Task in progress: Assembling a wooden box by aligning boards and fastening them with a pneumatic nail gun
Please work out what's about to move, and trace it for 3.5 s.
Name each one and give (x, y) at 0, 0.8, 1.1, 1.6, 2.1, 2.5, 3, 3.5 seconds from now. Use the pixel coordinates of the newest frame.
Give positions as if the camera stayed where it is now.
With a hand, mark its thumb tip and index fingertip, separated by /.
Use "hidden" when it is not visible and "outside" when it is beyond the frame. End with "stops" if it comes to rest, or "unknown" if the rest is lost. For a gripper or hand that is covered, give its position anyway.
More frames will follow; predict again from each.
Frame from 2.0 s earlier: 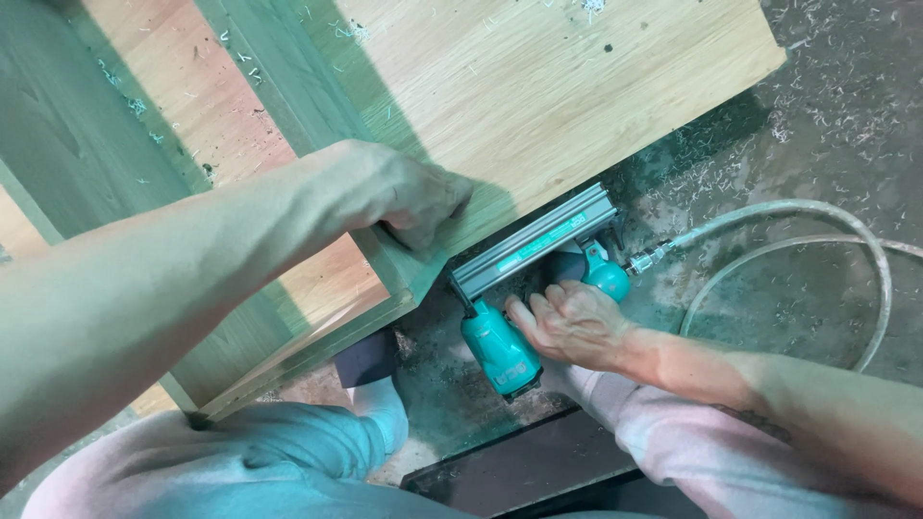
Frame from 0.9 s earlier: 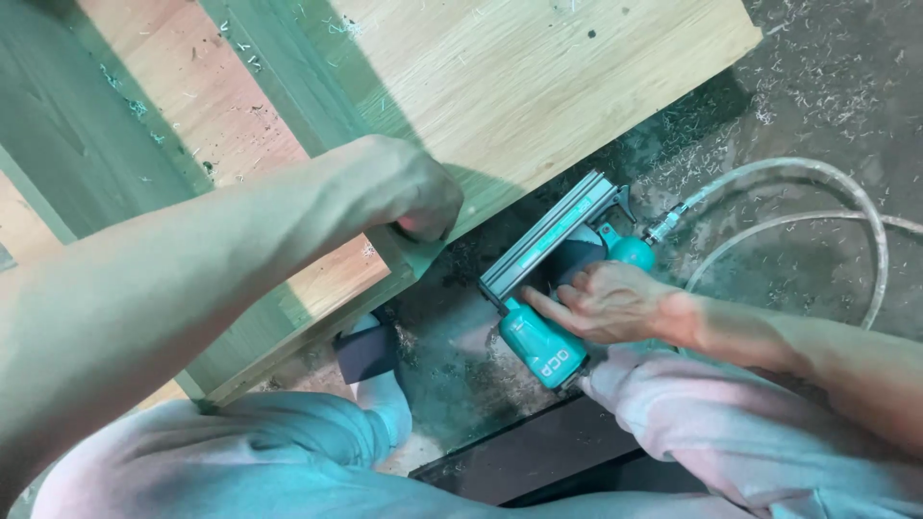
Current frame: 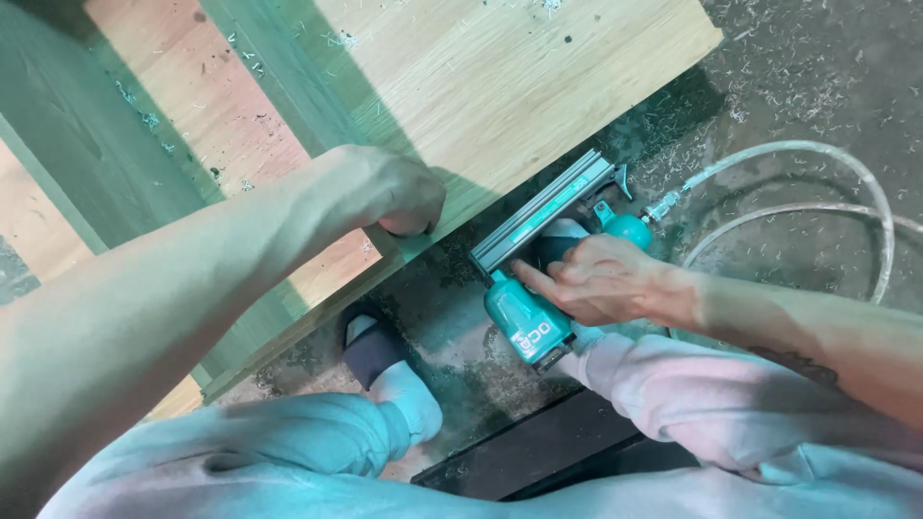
teal pneumatic nail gun: (555, 264) (527, 271) (523, 269) (524, 262) (526, 263) (533, 256) (584, 23) (555, 40)
wooden box frame: (187, 123) (193, 112) (186, 107) (179, 113) (181, 118) (148, 180) (148, 180) (167, 194)
left hand: (405, 202)/(394, 209) (401, 266)/(403, 209) (392, 280)/(395, 216) (393, 281)/(397, 217) (395, 284)/(395, 222) (387, 291)/(380, 186) (239, 396)/(166, 335) (293, 329)/(241, 312)
right hand: (558, 289)/(512, 259) (530, 293)/(503, 268) (517, 287)/(503, 270) (517, 283)/(499, 256) (521, 280)/(525, 281) (533, 273)/(502, 248) (554, 74)/(548, 27) (469, 76)/(468, 30)

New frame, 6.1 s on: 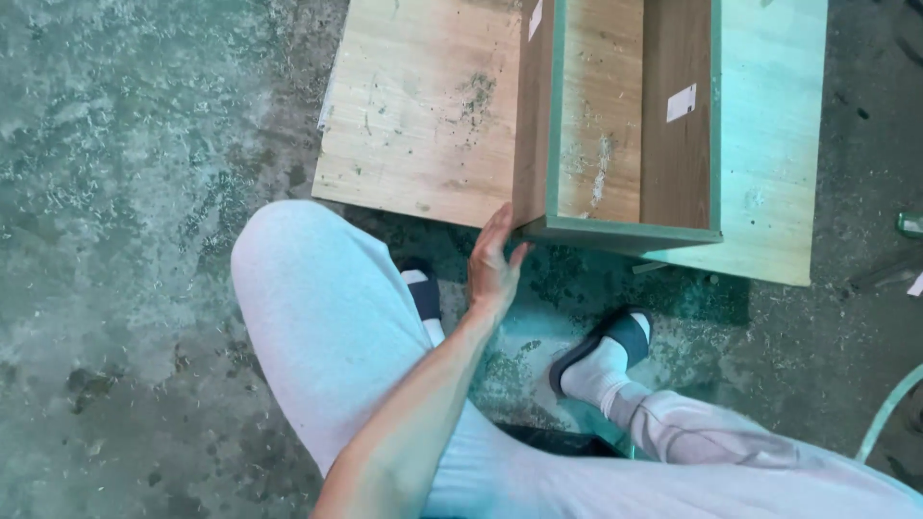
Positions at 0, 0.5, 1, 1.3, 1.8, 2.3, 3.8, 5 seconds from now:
teal pneumatic nail gun: hidden (670, 334) (626, 355) (615, 357) (604, 361) (603, 355) (604, 344) (779, 304)
left hand: (526, 249)/(514, 207) (523, 246)/(524, 215) (520, 240)/(523, 213) (520, 242)/(523, 212) (521, 239)/(522, 213) (521, 239)/(522, 215) (534, 225)/(554, 185) (538, 256)/(553, 195)

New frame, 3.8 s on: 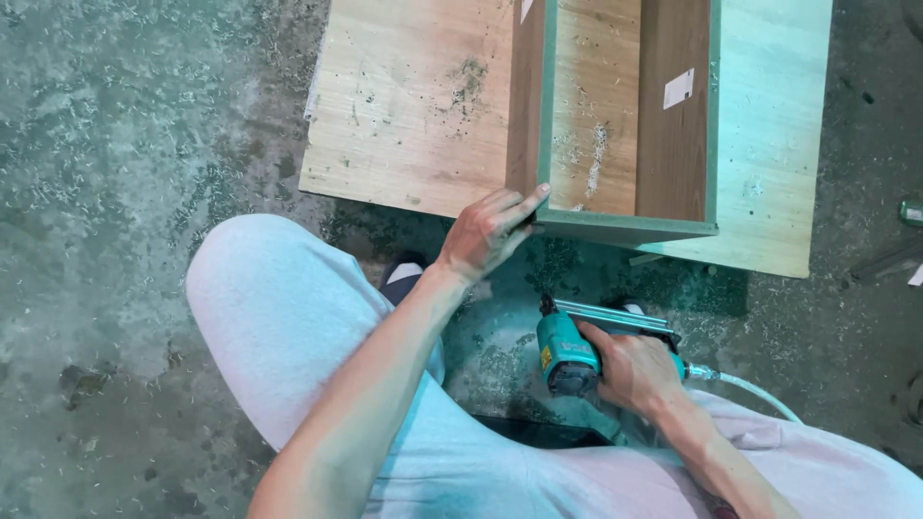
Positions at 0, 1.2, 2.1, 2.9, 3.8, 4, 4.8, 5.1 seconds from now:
teal pneumatic nail gun: (603, 346) (784, 304) (748, 236) stops
wooden box frame: (617, 94) (616, 100) (622, 75) (600, 100) (608, 95) (611, 97) (595, 110) (597, 108)
left hand: (531, 225)/(551, 185) (535, 259)/(549, 197) (491, 257)/(496, 236) (478, 257)/(482, 232) (489, 250)/(495, 228) (491, 249)/(495, 229) (498, 244)/(498, 230) (498, 243)/(498, 227)
right hand: (610, 377)/(582, 326) (761, 324)/(742, 277) (674, 211)/(688, 189) (675, 239)/(675, 236) (628, 230)/(638, 199) (534, 247)/(529, 210) (516, 239)/(519, 212) (523, 239)/(527, 210)

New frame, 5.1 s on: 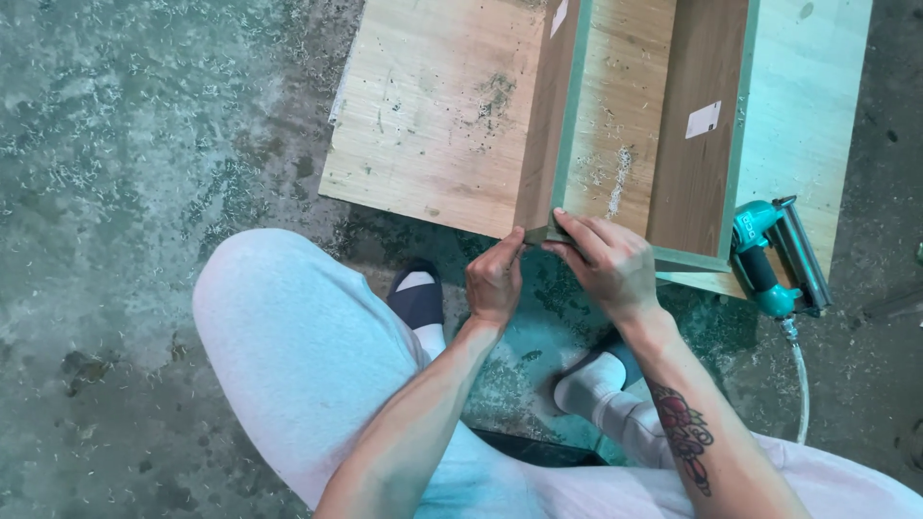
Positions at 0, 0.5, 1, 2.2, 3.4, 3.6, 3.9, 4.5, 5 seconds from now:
wooden box frame: (642, 115) (648, 116) (653, 117) (665, 125) (602, 104) (602, 105) (607, 103) (619, 105) (618, 108)
left hand: (523, 244)/(525, 228) (526, 245)/(528, 229) (527, 244)/(529, 225) (551, 246)/(579, 188) (551, 246)/(572, 192) (556, 248)/(560, 212) (550, 249)/(561, 209) (555, 251)/(576, 199) (552, 248)/(574, 192)
right hand: (552, 243)/(559, 213) (568, 246)/(563, 216) (564, 241)/(564, 212) (569, 243)/(570, 217) (524, 235)/(545, 221) (524, 241)/(549, 228) (551, 233)/(549, 223) (556, 236)/(558, 230) (554, 239)/(552, 232)

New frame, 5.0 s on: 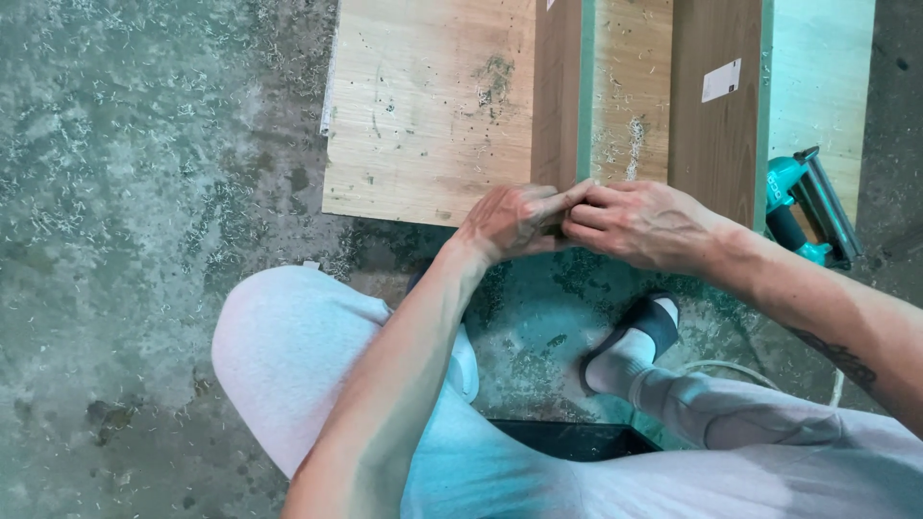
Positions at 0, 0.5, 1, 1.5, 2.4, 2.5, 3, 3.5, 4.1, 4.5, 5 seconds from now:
wooden box frame: (652, 94) (654, 92) (644, 88) (641, 89) (649, 83) (646, 85) (642, 84) (636, 77) (635, 77) (651, 80) (649, 81)
left hand: (572, 237)/(594, 179) (570, 237)/(592, 177) (562, 235)/(590, 173) (564, 235)/(588, 173) (558, 234)/(584, 174) (557, 236)/(582, 175) (552, 235)/(583, 172) (548, 238)/(558, 198) (553, 239)/(549, 209) (547, 238)/(557, 205) (547, 233)/(567, 179)
right hand: (580, 234)/(576, 225) (578, 230)/(575, 220) (578, 246)/(587, 218) (577, 235)/(585, 218) (577, 233)/(582, 217) (575, 231)/(575, 221) (572, 228)/(574, 220) (555, 224)/(554, 218) (548, 231)/(553, 216) (568, 222)/(550, 221) (574, 239)/(587, 198)

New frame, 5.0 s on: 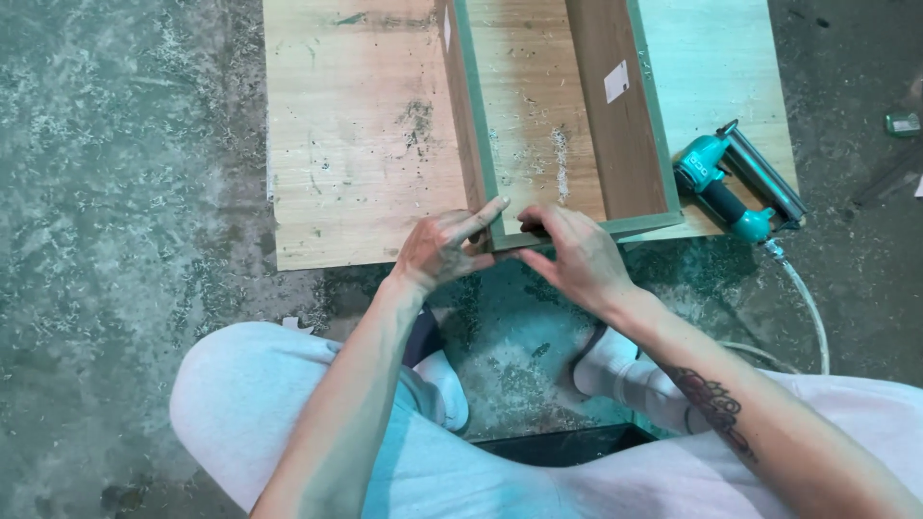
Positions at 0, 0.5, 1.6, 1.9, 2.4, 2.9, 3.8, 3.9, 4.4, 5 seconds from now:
left hand: (499, 250)/(504, 198) (501, 250)/(511, 190) (495, 225)/(496, 227) (482, 221)/(506, 228) (514, 183)/(508, 214) (489, 215)/(512, 192) (496, 235)/(516, 196) (496, 230)/(515, 194) (489, 245)/(514, 194) (495, 237)/(517, 195)
right hand: (518, 252)/(519, 213) (514, 247)/(511, 226) (501, 254)/(513, 235) (500, 253)/(511, 235) (502, 250)/(501, 229) (501, 248)/(508, 241) (500, 244)/(506, 238) stops

